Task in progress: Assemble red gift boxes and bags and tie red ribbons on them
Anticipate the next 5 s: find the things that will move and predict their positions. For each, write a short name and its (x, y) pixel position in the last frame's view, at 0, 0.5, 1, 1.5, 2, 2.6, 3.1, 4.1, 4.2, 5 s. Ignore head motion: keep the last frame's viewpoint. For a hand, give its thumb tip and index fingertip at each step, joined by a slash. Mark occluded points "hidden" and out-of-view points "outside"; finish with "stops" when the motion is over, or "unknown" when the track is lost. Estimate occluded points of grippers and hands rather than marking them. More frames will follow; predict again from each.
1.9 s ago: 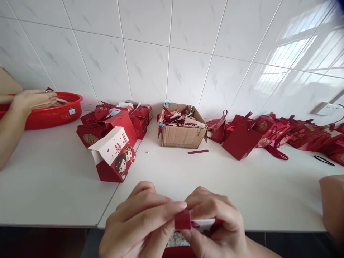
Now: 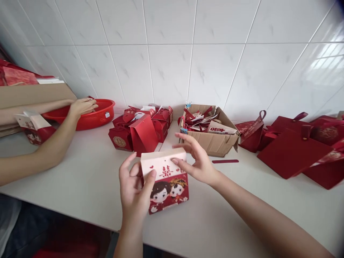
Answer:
red and white cartoon couple gift box: (167, 183) (174, 189) (182, 198) (194, 201) (203, 199) stops
dark red ribbon strip: (225, 161) (225, 161) (219, 161) (215, 168) (183, 156) (141, 176) (142, 172) (154, 174) (155, 174) (149, 175)
small gold fastener: (168, 156) (168, 156) (168, 156) (168, 156) (168, 156) (166, 159) (165, 161) (162, 173) (162, 173) (162, 169)
left hand: (155, 167)/(138, 155) (167, 182)/(168, 180) (175, 186)/(176, 186) (189, 189)/(191, 183) (160, 163)/(175, 171) (142, 166)/(148, 176) (153, 165)/(153, 172) (161, 170)/(160, 175) (161, 170)/(160, 175) (160, 167)/(157, 171)
right hand: (176, 163)/(178, 139) (185, 176)/(182, 175) (226, 167)/(219, 161) (215, 168)/(214, 165) (187, 162)/(186, 163) (166, 160)/(162, 159) (164, 161)/(163, 162) (163, 177)/(163, 173) (163, 177)/(163, 173) (164, 173)/(164, 169)

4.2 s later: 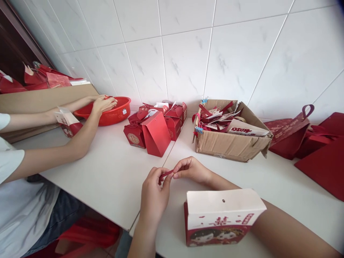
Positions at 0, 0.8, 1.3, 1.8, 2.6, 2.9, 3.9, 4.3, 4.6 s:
red and white cartoon couple gift box: (221, 218) (221, 218) (221, 218) (221, 218) (221, 218) (221, 218) (217, 222) (215, 221) (214, 210)
dark red ribbon strip: (165, 175) (159, 175) (168, 167) (169, 167) (173, 169) (175, 169) (209, 208) (242, 246) (222, 220)
left hand: (172, 172)/(171, 176) (171, 169)/(168, 172) (170, 170)/(173, 182) (171, 171)/(176, 173) (171, 175)/(177, 178) (172, 175)/(178, 181) (206, 208)/(185, 164) (208, 204)/(209, 203) (204, 197)/(207, 195)
right hand: (174, 180)/(174, 174) (174, 176)/(175, 171) (172, 173)/(175, 167) (172, 171)/(175, 167) (175, 171)/(175, 174) (176, 171)/(176, 168) unknown

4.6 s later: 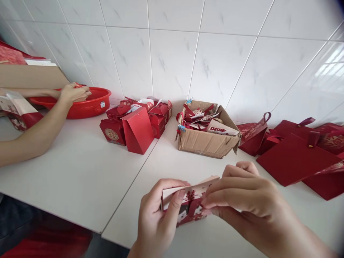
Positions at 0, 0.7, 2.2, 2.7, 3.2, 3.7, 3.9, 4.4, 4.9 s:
red and white cartoon couple gift box: (189, 202) (189, 202) (195, 204) (191, 214) (187, 225) (187, 227) (187, 227) (186, 230) (183, 233)
dark red ribbon strip: (193, 208) (190, 205) (174, 202) (175, 223) (176, 253) (177, 244) (177, 243) (174, 238) (172, 221)
left hand: (181, 191)/(184, 188) (182, 192)/(186, 191) (156, 218)/(154, 226) unknown
right hand: (207, 199)/(207, 211) (199, 189)/(194, 194) (205, 189)/(204, 193) unknown

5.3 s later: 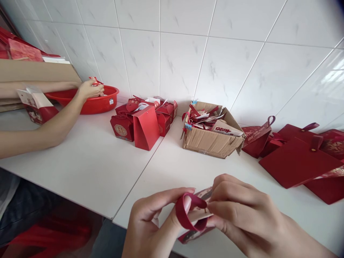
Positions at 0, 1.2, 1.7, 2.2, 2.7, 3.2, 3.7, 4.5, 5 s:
red and white cartoon couple gift box: (195, 216) (191, 214) (195, 221) (193, 190) (194, 193) (189, 199) (186, 199) (199, 204) (337, 159)
dark red ribbon strip: (187, 213) (194, 223) (193, 219) (195, 232) (190, 218) (187, 203) (186, 200) (189, 176) outside
right hand: (214, 217)/(208, 222) (211, 214)/(206, 222) (204, 207)/(201, 199) (214, 202)/(208, 215) (215, 206)/(205, 214) (200, 204)/(197, 198) (198, 202)/(198, 201) (205, 195)/(215, 194) outside

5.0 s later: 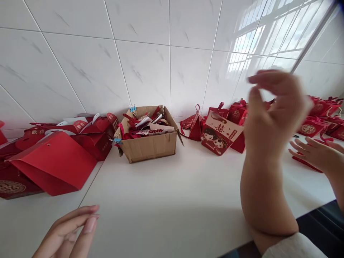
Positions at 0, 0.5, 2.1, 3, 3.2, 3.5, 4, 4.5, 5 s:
red and white cartoon couple gift box: (220, 134) (180, 193) stops
plain red gift box: (56, 163) (56, 163) (52, 173) (123, 211) (124, 209) (124, 210) (123, 214) stops
white printed family card: hidden hidden (158, 94) (143, 122) (135, 144) (127, 156) (101, 192) (118, 206) (112, 210)
right hand: (253, 98)/(242, 86) (180, 171)/(173, 159) (162, 99)/(166, 89) (151, 129)/(152, 117) (145, 138)/(132, 122) (133, 150)/(127, 119) (105, 177)/(69, 169) (105, 200)/(99, 205) (93, 210)/(94, 211)

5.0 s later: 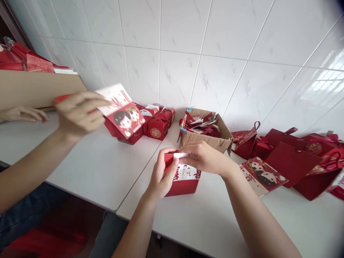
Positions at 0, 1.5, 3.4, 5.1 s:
left hand: (176, 158)/(176, 151) (174, 156)/(178, 152) (178, 154)/(177, 160) unknown
right hand: (179, 161)/(176, 162) (184, 160)/(183, 158) (217, 130)/(219, 127) (219, 119)/(219, 120)

